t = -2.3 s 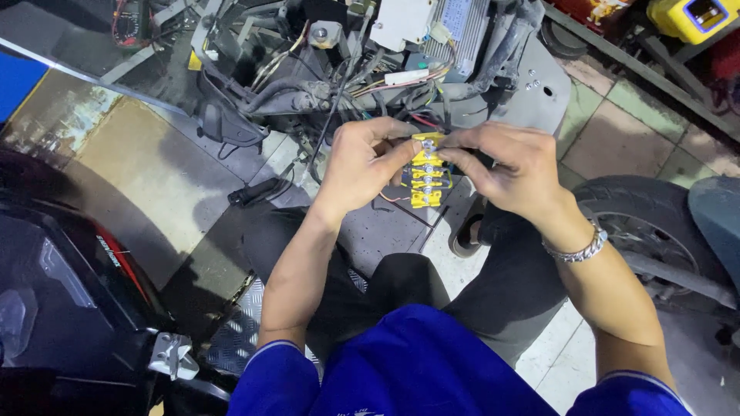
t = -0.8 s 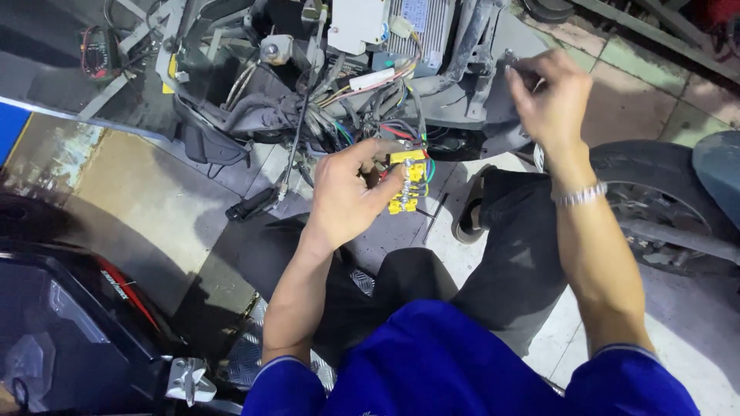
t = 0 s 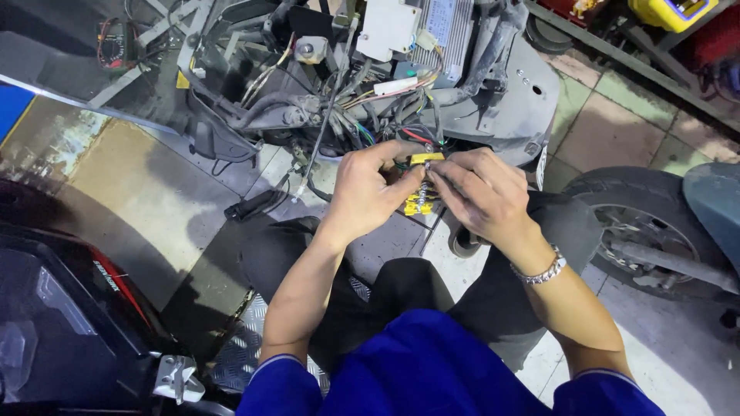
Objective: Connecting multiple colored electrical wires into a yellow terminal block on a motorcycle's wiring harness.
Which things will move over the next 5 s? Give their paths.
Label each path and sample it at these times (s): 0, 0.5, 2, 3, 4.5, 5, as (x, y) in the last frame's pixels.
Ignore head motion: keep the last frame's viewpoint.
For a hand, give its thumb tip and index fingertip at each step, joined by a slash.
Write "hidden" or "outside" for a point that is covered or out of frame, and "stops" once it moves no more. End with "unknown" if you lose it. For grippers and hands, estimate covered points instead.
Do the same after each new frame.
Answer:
yellow terminal block: (422, 184) (420, 186) (437, 174) outside stops
thick red wire: hidden hidden (408, 183) outside stops
left hand: (420, 170)/(423, 150) (414, 167)/(422, 150) (395, 159)/(394, 140) (555, 84)/(558, 83) outside outside
right hand: (435, 164)/(436, 163) (434, 166)/(436, 166) (446, 164)/(456, 143) (572, 9)/(572, 11) outside outside

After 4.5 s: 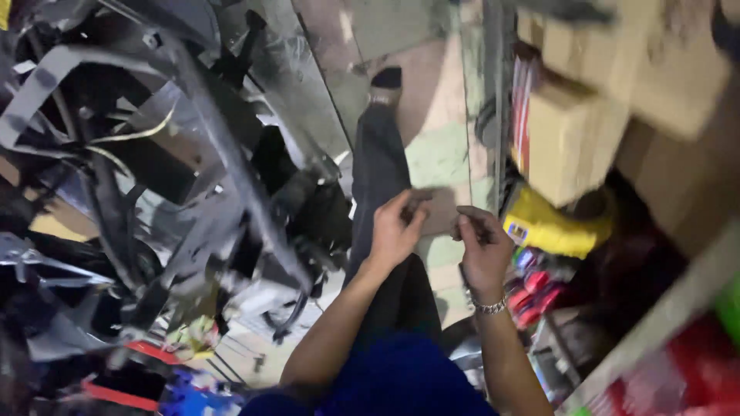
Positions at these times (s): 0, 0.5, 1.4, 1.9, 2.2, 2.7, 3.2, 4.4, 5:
left hand: (425, 207)/(427, 204) (442, 143)/(445, 147) (342, 156)/(336, 148) (395, 249)/(394, 244) (326, 258)/(324, 258) (315, 313)/(308, 315) (273, 348)/(264, 349) (364, 250)/(355, 251) (351, 238)/(343, 235)
right hand: (463, 217)/(461, 210) (499, 173)/(498, 166) (429, 249)/(427, 240) (408, 249)/(408, 243) (329, 228)/(327, 223) (313, 289)/(304, 282) (358, 245)/(358, 240) (435, 237)/(435, 233) (417, 268)/(416, 260)

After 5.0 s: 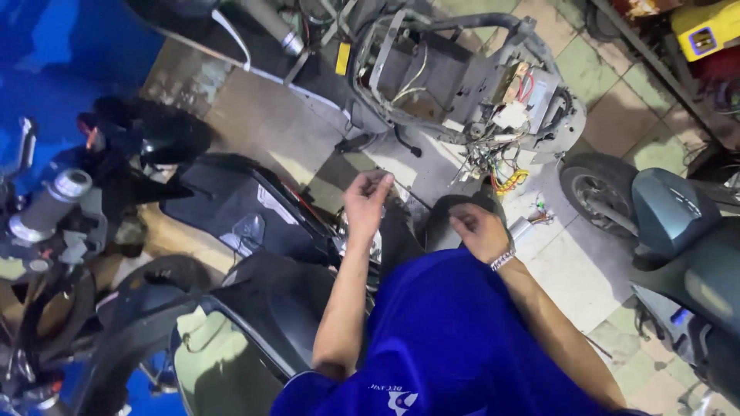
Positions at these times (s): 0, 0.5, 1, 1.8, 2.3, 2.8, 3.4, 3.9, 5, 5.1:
yellow terminal block: (511, 181) (511, 181) (511, 181) (511, 181) (511, 181) (511, 181) (511, 181) (511, 181) (503, 241) (502, 241)
left hand: (393, 179)/(386, 176) (403, 181)/(398, 175) (407, 178)/(400, 172) (411, 177)/(405, 172) (417, 178)/(411, 171) (420, 176)/(414, 169) (428, 202)/(426, 198) (459, 205)/(465, 205) (511, 240)/(510, 237) (508, 237)/(507, 235)
right hand: (452, 220)/(453, 213) (447, 219)/(450, 214) (452, 218)/(459, 214) (456, 220)/(456, 212) (458, 221)/(462, 216) (471, 226)/(472, 219) (505, 207)/(501, 199) (491, 206)/(491, 190) (509, 231)/(513, 226) (508, 231)/(512, 226)

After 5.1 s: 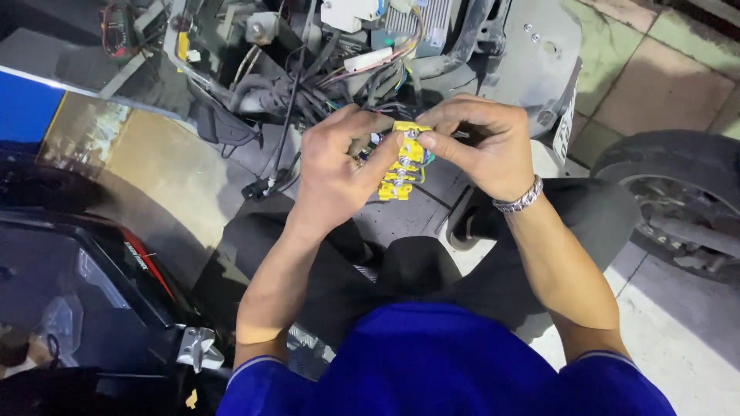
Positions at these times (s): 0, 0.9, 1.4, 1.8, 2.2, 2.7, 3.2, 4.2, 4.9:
yellow terminal block: (402, 161) (391, 153) (391, 162) (391, 168) (380, 175) (376, 166) (379, 164) (376, 171) (373, 173)
thick red wire: hidden hidden (346, 146) (354, 152) (313, 180) (313, 180) (313, 180) hidden hidden
small silver nut: hidden hidden hidden hidden hidden (293, 236) (374, 140) hidden hidden
left hand: (399, 137)/(393, 131) (388, 125)/(378, 116) (395, 141)/(385, 127) (393, 144)/(380, 131) (319, 145)/(317, 126) (300, 241)/(287, 209) (367, 171)/(383, 151) (372, 157)/(389, 142) (378, 152)/(382, 156)
right hand: (417, 139)/(423, 123) (413, 140)/(406, 134) (411, 149)/(403, 142) (403, 145)/(395, 125) (399, 152)/(391, 134) (393, 140)/(381, 121) (386, 143)/(379, 120) (387, 148)/(376, 122) (389, 147)/(372, 123)

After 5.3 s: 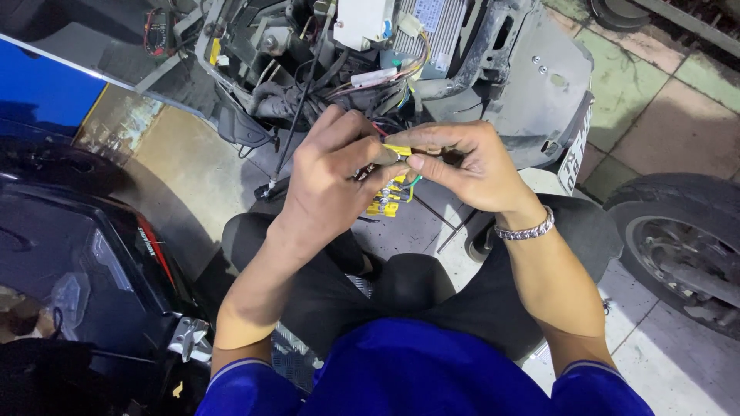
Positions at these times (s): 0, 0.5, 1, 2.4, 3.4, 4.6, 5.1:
left hand: (409, 161)/(392, 158) (395, 162)/(396, 152) (396, 161)/(400, 152) (401, 155)/(391, 149) (398, 162)/(399, 161) (401, 156)/(395, 153) (381, 157)/(379, 146)

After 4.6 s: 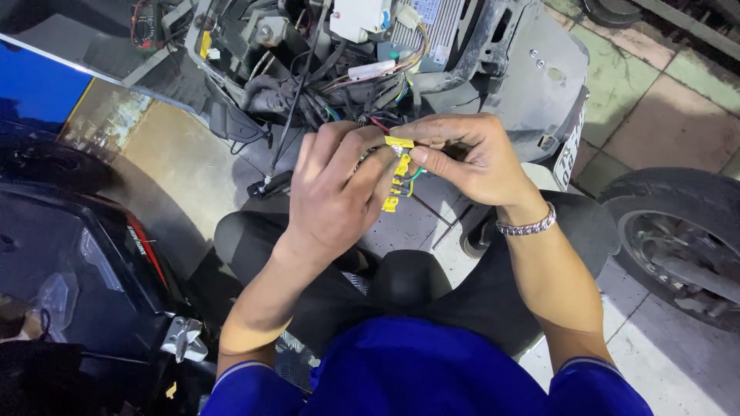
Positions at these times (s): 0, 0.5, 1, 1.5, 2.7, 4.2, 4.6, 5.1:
thick red wire: hidden (359, 162) (348, 162) (348, 162) (348, 162) (356, 146) (349, 161) (340, 162)
small silver nut: (399, 150) (405, 144) (408, 136) (407, 143) (406, 143) (412, 158) (405, 168) (401, 164)
black wire with ring terminal: hidden hidden (351, 207) (347, 216) (381, 160) hidden hidden hidden
left hand: (400, 153)/(394, 150) (379, 154)/(377, 143) (366, 182)/(350, 129) (357, 198)/(353, 183) (388, 159)/(381, 150) (392, 176)/(390, 153) (388, 183)/(384, 159) (386, 180)/(385, 158)
right hand: (414, 150)/(398, 129) (409, 154)/(400, 128) (414, 148)/(404, 123) (413, 155)/(401, 128) (405, 164)/(400, 124) (572, 397)/(592, 413) (525, 260)/(547, 248) (444, 146)/(444, 139)

